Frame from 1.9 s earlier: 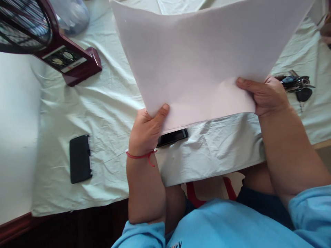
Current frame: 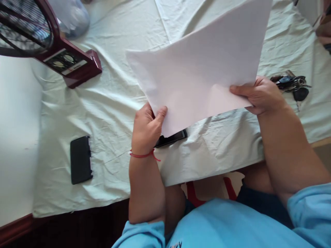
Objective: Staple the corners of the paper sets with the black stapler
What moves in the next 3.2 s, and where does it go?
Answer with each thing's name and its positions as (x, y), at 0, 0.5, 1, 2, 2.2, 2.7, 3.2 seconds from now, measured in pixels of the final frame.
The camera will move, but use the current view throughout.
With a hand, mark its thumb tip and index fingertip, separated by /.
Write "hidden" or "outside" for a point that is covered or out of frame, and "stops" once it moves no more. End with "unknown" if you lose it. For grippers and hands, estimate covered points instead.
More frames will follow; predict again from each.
stack of white paper sheets: (203, 72) (222, 50) (213, 67) (222, 63) (218, 62) (217, 69) (218, 77)
black stapler: (171, 138) (180, 134) (167, 124) (166, 127) stops
left hand: (167, 103)/(165, 107) (179, 138)/(185, 127) (168, 129)/(166, 120) (163, 133)/(164, 127) (162, 133)/(165, 127) (162, 133)/(168, 126) (166, 127)/(169, 124)
right hand: (229, 90)/(234, 84) (237, 83)/(248, 75) (228, 88)/(236, 83) (235, 86)/(245, 80) (235, 86)/(242, 80) (234, 89)/(238, 82) (235, 92)/(238, 86)

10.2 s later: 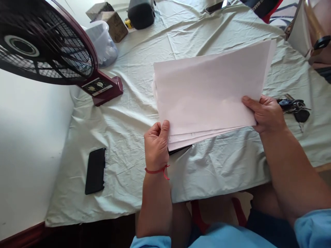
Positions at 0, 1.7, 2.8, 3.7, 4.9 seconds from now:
stack of white paper sheets: (211, 94) (198, 95) (208, 92) (211, 95) (221, 105)
right hand: (239, 98)/(243, 94) (229, 111)/(233, 104) (232, 103)/(236, 98) (233, 105)/(238, 97) (240, 108)/(245, 109)

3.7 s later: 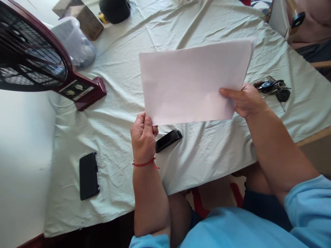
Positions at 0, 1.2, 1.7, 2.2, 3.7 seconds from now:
stack of white paper sheets: (192, 84) (207, 95) (209, 98) (210, 92) (206, 77)
black stapler: (168, 141) (171, 139) (170, 140) (178, 146) (177, 148)
left hand: (155, 111)/(154, 118) (169, 140)/(169, 135) (171, 137)/(170, 137) (179, 140)/(174, 144) (166, 105)/(157, 123)
right hand: (216, 92)/(221, 84) (225, 96)/(230, 95) (226, 98)/(233, 95) (229, 94)/(232, 92) (229, 85)/(232, 78)

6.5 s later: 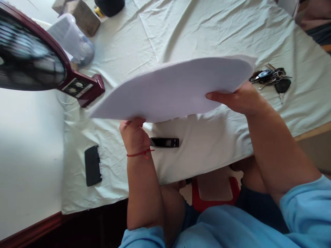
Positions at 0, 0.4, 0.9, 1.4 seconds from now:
stack of white paper sheets: (176, 90) (184, 100) (186, 65) (189, 67)
right hand: (205, 98)/(218, 87) (203, 100)/(211, 89) (211, 83)/(218, 76) (212, 81)/(220, 74)

